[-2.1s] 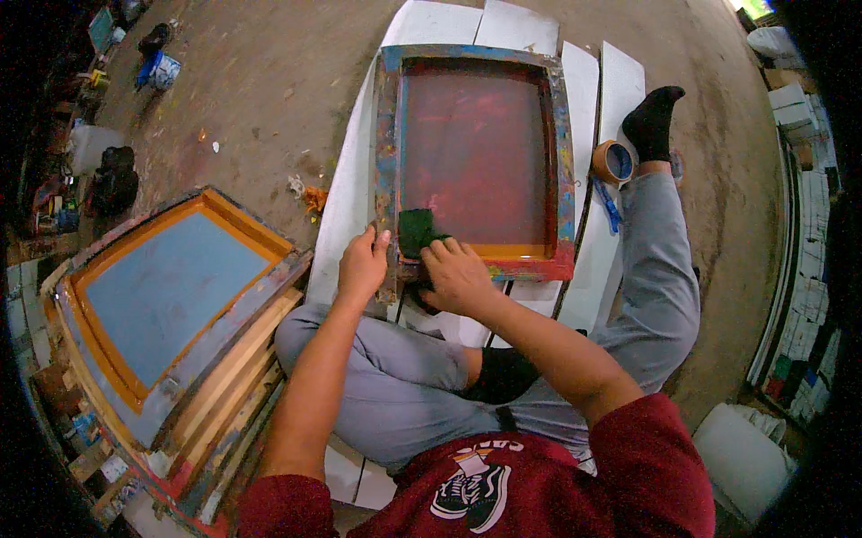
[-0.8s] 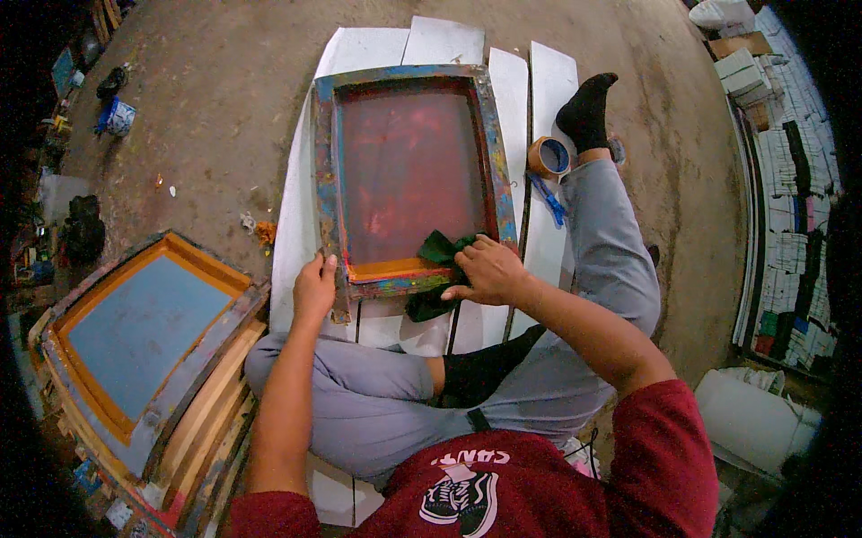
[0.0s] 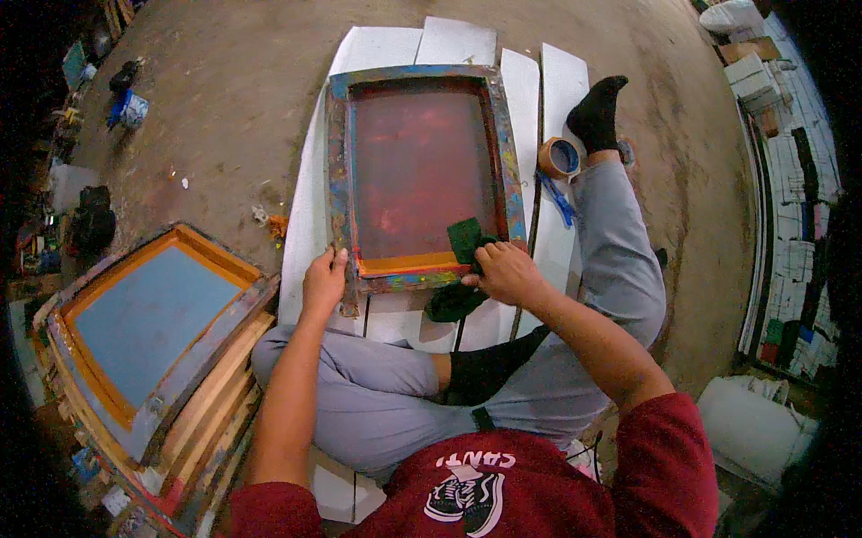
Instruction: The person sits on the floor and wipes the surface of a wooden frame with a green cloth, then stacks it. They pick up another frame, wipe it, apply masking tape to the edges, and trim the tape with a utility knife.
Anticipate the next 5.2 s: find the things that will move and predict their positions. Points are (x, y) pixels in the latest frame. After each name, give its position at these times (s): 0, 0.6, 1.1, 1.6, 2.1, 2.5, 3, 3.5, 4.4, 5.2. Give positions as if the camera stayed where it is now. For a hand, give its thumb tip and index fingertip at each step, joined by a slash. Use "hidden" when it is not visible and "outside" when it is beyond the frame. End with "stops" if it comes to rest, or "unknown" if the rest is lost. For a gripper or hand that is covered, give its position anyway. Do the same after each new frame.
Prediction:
green cloth: (462, 269) (453, 268) (465, 265) (436, 176) stops
brown tape roll: (559, 159) (559, 159) (559, 159) (563, 156) (534, 191) (524, 271) (507, 286) (504, 290) (507, 294) (512, 313)
left hand: (344, 250)/(329, 248) (349, 250)/(338, 253) (338, 247)/(324, 242) (333, 238)/(324, 231) (406, 192)/(422, 189) (470, 212)/(488, 196) (480, 226)/(461, 202) (480, 231)/(466, 212) (478, 223)/(481, 238) (471, 249)/(460, 238)
right hand: (454, 288)/(479, 264) (456, 281)/(469, 262) (471, 240)/(460, 226) (537, 167)/(550, 153) (551, 208)/(536, 196) (549, 265)/(526, 232) (529, 267)/(518, 235) (515, 254)/(517, 238) (515, 249)/(516, 242) (483, 301)/(518, 245)

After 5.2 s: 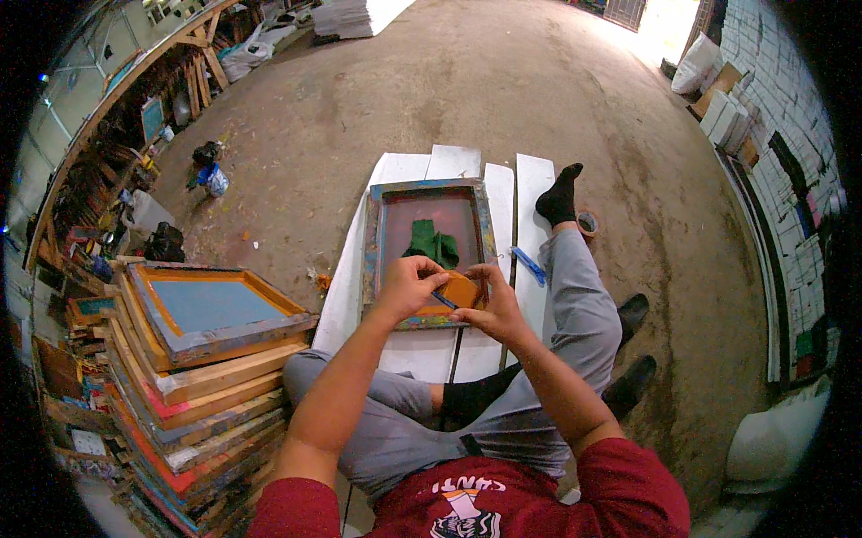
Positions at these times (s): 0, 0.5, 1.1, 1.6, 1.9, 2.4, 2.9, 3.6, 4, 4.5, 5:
brown tape roll: (458, 291) (470, 283) (510, 273) (518, 281) (519, 283) (511, 287) (510, 283) (519, 275) stops
blue utility knife: (529, 265) (529, 265) (529, 265) (529, 265) (529, 265) (529, 265) (529, 265) (518, 256) (529, 257) (503, 287) (498, 287)
left hand: (445, 276)/(440, 272) (441, 271)/(436, 275) (387, 267)/(385, 272) (377, 289)/(376, 295) (388, 292)/(384, 297) (382, 292)/(375, 295) stops
right hand: (452, 307)/(472, 268) (478, 294)/(476, 269) (506, 294)/(503, 262) (519, 306)/(518, 282) (522, 303)/(522, 287) (515, 308)/(512, 294) (514, 302)/(513, 290) (515, 267)/(523, 258) (535, 266)/(543, 260) (504, 303)/(508, 280) (500, 309)/(502, 281)

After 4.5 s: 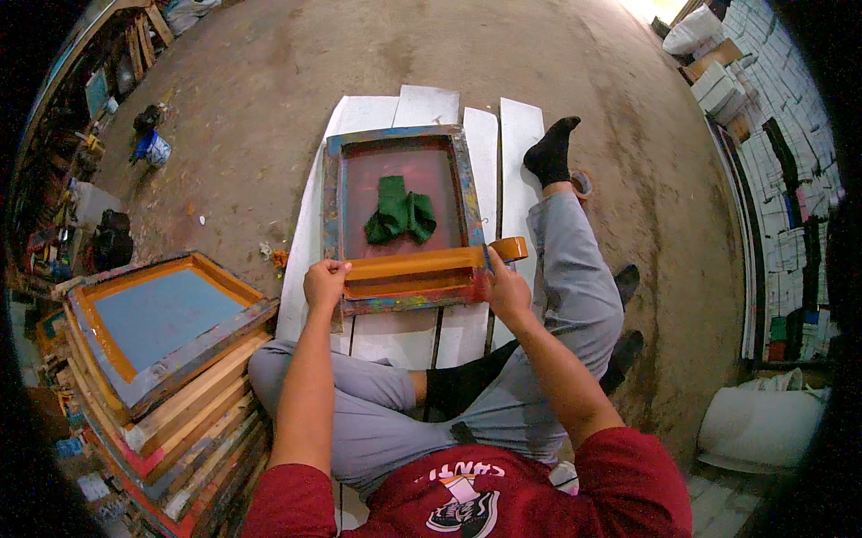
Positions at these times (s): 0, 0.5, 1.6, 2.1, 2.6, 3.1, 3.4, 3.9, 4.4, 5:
brown tape roll: (510, 249) (510, 249) (510, 249) (518, 242) (521, 201) stops
blue utility knife: (488, 260) (482, 259) (500, 256) (527, 237) (510, 214) (518, 224) stops
left hand: (349, 265)/(340, 267) (347, 265)/(339, 269) (347, 263)/(338, 268) (346, 266)/(336, 268) (338, 267)/(333, 270) (347, 262)/(340, 258) (319, 256)/(312, 254) (306, 260)/(296, 259) (328, 268)/(321, 264) (336, 271)/(323, 264)
right hand: (487, 274)/(491, 247) (481, 278)/(484, 246) (500, 269)/(506, 244) (515, 249)/(529, 243) (505, 220)/(524, 203) (471, 252)/(466, 237) (478, 254)/(481, 245) (491, 252)/(494, 245) (498, 251)/(499, 249) (487, 251)/(492, 241)

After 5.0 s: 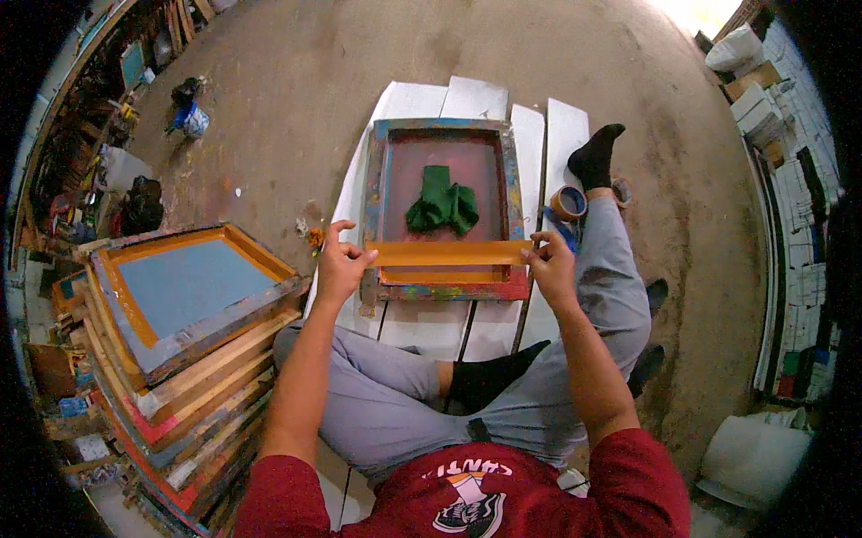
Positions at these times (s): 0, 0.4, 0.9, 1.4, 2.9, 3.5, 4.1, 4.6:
strip of brown tape: (447, 253) (447, 275) (442, 292) (443, 302) (447, 316) (449, 314) (447, 311) (446, 295)
left hand: (375, 254)/(362, 246) (378, 262)/(371, 255) (371, 271)/(369, 266) (377, 280)/(375, 276) (376, 293)/(372, 289) (378, 294)/(373, 286) (379, 297)/(372, 289) (394, 309)/(394, 283)
right hand: (527, 249)/(533, 240) (517, 266)/(525, 263) (511, 275)/(516, 271) (510, 283)/(512, 280) (513, 296)/(514, 295) (514, 296)/(514, 296) (512, 294)/(517, 292) (502, 313)/(499, 287)

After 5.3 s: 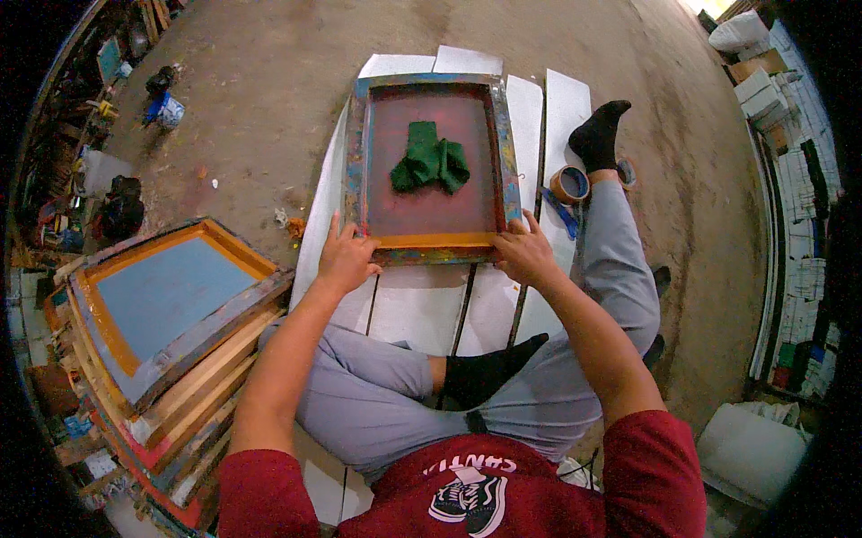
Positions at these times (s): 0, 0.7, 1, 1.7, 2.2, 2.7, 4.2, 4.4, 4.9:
blue utility knife: (560, 213) (560, 213) (552, 202) (419, 220) (388, 224) (387, 228) (388, 291) (381, 285) (385, 270)
strip of brown tape: (434, 242) (437, 241) (411, 243) stops
left hand: (377, 269)/(375, 244) (367, 253)/(370, 241) (358, 254)/(360, 231) (360, 259)/(367, 241) (357, 263)/(375, 234) (356, 259)/(378, 230) (358, 250)/(373, 236) (361, 250)/(373, 234) (365, 243)/(376, 232)
right hand: (497, 262)/(492, 239) (504, 245)/(504, 230) (556, 226)/(562, 216) (453, 219)/(438, 210) (418, 219)/(410, 215) (417, 218)/(407, 216) (401, 296)/(409, 286) (391, 283)/(398, 269) (395, 286)/(405, 277)

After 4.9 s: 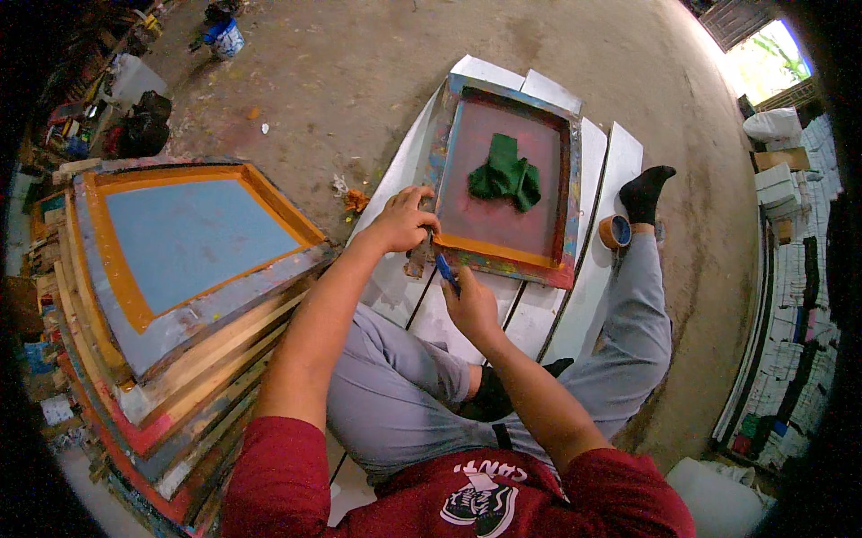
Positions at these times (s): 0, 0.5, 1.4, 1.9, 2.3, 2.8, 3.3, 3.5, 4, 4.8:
blue utility knife: (446, 268) (442, 254) (439, 250) (446, 261) (442, 252) (441, 246) (464, 256) (447, 262) (450, 263) (449, 237)
right hand: (445, 286)/(457, 279) (439, 270)/(452, 266) (437, 266)/(447, 261) (446, 275)/(455, 268) (441, 268)/(450, 260) (441, 261)/(450, 252) (463, 270)/(471, 264) (448, 276)/(457, 267) (451, 277)/(460, 269) (472, 240)/(464, 235)

